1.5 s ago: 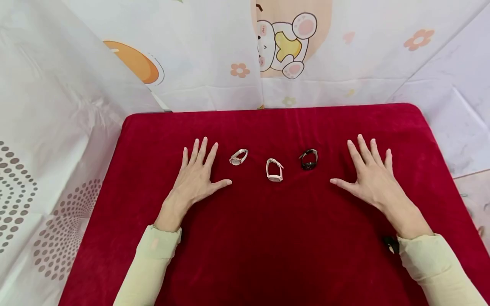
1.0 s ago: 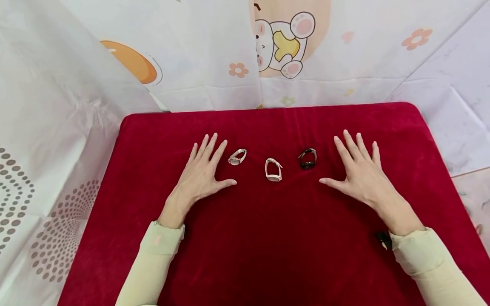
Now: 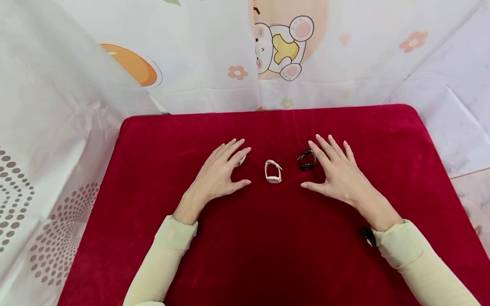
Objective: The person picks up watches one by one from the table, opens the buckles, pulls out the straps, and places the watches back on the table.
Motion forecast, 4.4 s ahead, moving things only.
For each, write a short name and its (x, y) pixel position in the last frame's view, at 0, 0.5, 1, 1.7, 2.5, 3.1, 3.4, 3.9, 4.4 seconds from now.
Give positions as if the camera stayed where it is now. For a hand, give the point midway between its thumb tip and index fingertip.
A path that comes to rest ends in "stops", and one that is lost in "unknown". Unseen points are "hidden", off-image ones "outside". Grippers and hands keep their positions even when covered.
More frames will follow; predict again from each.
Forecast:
left hand: (247, 166) (255, 168) (260, 169) (266, 171) (268, 171) (270, 170) (270, 170) (269, 166) (270, 163)
right hand: (306, 164) (294, 164) (285, 167) (281, 173) (279, 174) (280, 173) (280, 174) (279, 172) (278, 167)

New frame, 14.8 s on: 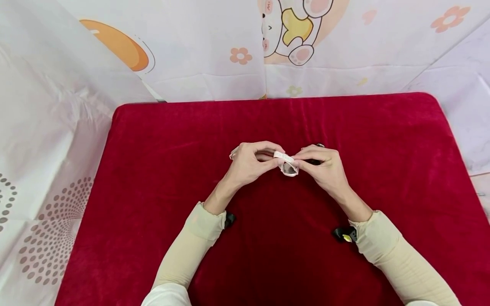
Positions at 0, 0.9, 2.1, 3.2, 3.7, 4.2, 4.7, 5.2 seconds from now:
pale pink watch: (287, 164) (286, 162) (284, 158) (286, 156) stops
left hand: (282, 157) (284, 156) (282, 147) (280, 140) (281, 139) (280, 139) stops

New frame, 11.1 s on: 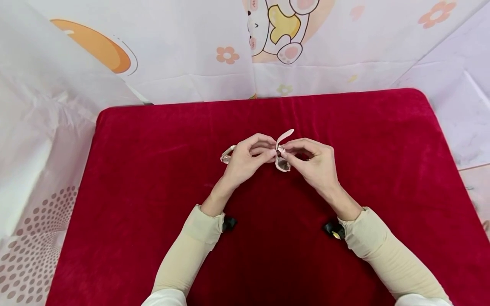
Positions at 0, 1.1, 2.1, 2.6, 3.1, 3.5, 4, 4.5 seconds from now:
left hand: (274, 148) (275, 151) (274, 150) (273, 150) (272, 151) (271, 150) (266, 147) (262, 143)
right hand: (282, 152) (288, 146) (293, 141) (295, 139) (298, 137) (299, 133) (299, 134) (294, 135)

